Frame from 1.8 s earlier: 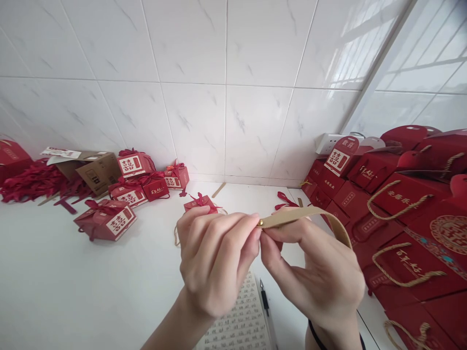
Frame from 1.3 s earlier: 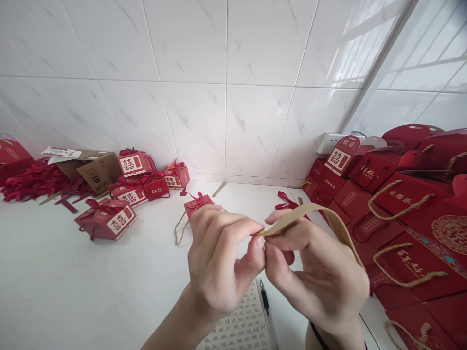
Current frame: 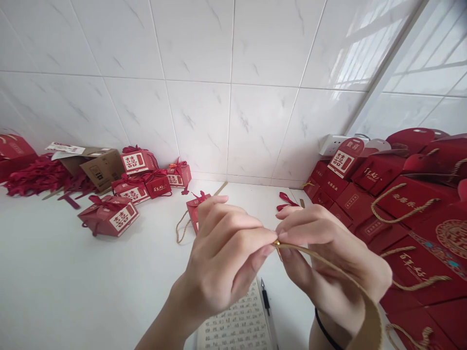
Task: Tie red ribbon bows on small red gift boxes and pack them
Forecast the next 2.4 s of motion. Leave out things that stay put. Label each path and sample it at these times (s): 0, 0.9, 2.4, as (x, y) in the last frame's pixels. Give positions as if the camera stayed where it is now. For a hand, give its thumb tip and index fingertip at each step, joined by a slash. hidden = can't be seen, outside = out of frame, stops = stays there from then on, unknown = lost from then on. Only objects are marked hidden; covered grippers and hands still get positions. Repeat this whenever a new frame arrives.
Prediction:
tan strap with gold stud: (347, 277) (312, 284) (258, 223)
left hand: (264, 239)/(280, 242) (262, 233)/(277, 228) (274, 240)/(274, 246)

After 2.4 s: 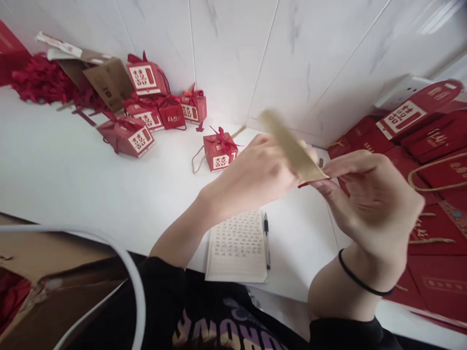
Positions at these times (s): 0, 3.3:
tan strap with gold stud: (293, 151) (295, 213)
small red gift box with tan handle: (220, 151) (149, 294)
right hand: (313, 177)/(322, 172) (188, 252)/(143, 268)

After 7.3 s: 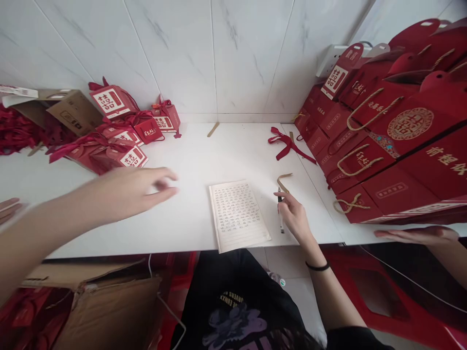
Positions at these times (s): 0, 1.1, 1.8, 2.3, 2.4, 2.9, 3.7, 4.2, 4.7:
black and clear pen: (280, 209) (289, 231) (288, 231) (290, 232) (290, 232) (300, 229) (273, 177) (272, 144) (263, 156)
loose red ribbon bow: (287, 143) (287, 143) (287, 143) (287, 143) (287, 143) (287, 143) (287, 143) (278, 134) (262, 132)
left hand: (189, 190)/(184, 184) (243, 179)/(240, 184) (246, 183)/(241, 185) (246, 183)/(241, 185) (246, 183)/(241, 185) (241, 178)/(238, 184) (230, 183)/(226, 192) (230, 186)/(232, 192) (230, 188)/(233, 191)
right hand: (280, 203)/(273, 195) (262, 216)/(272, 229) (262, 218)/(272, 230) (263, 217)/(272, 229) (263, 218)/(272, 229) (282, 207)/(284, 221) (272, 172)/(279, 167) (269, 142)/(276, 139) unknown

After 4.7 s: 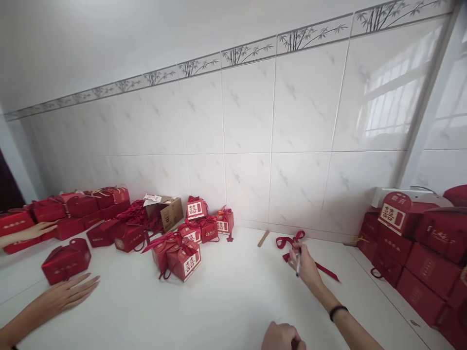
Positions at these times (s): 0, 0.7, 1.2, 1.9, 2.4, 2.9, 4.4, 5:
small red gift box with red bow: (183, 260) (186, 242) (184, 252) (226, 294) (241, 334) (243, 321) stops
black and clear pen: (339, 294) (321, 334) (320, 327) (329, 341) (314, 343) (271, 299) (265, 300) (263, 295)
loose red ribbon bow: (328, 256) (296, 247) stops
left hand: (297, 345)/outside (201, 252)/(189, 241) (184, 256)/(171, 248) (215, 322)/(216, 278) (216, 349)/(233, 293) (223, 295)/(213, 326) (228, 315)/(231, 316) (227, 327)/(221, 328)

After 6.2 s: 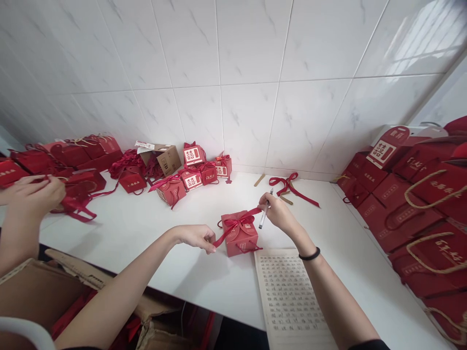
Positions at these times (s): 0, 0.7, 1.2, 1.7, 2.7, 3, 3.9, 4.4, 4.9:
black and clear pen: (265, 210) (257, 219) (255, 220) (253, 219) (252, 215) (241, 227) hidden hidden hidden
left hand: (220, 254)/(211, 249) (229, 224)/(228, 223) (231, 226)/(228, 228) (230, 223)/(227, 224) (227, 227)/(226, 226) (226, 223)/(229, 221) (227, 223)/(229, 224) (225, 229)/(231, 222) (229, 229)/(232, 222)
right hand: (261, 205)/(262, 206) (249, 216)/(254, 217) (251, 217)/(252, 217) (253, 213)/(251, 215) (246, 213)/(250, 212) (235, 225)/(237, 224) (236, 223)/(237, 223) (230, 225)/(231, 227) (228, 224)/(234, 227)

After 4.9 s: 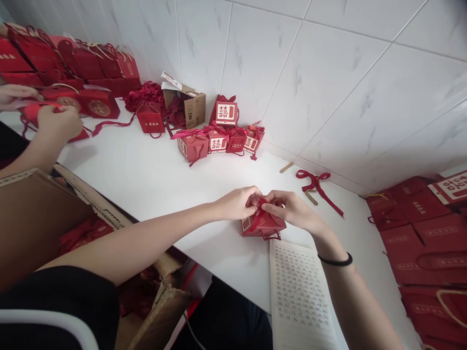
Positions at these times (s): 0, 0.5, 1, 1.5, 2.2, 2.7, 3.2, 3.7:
left hand: (256, 208)/(261, 203) (259, 205)/(260, 202) (258, 211)/(262, 209) (262, 205)/(263, 205) (264, 205)/(250, 209) (259, 202)/(251, 207) (260, 206)/(249, 208) (263, 215)/(259, 191)
right hand: (262, 204)/(264, 209) (262, 200)/(258, 204) (264, 198)/(266, 202) (277, 205)/(275, 208) (279, 200)/(285, 215) (281, 204)/(283, 214) (285, 205)/(289, 215) (284, 201)/(290, 212)

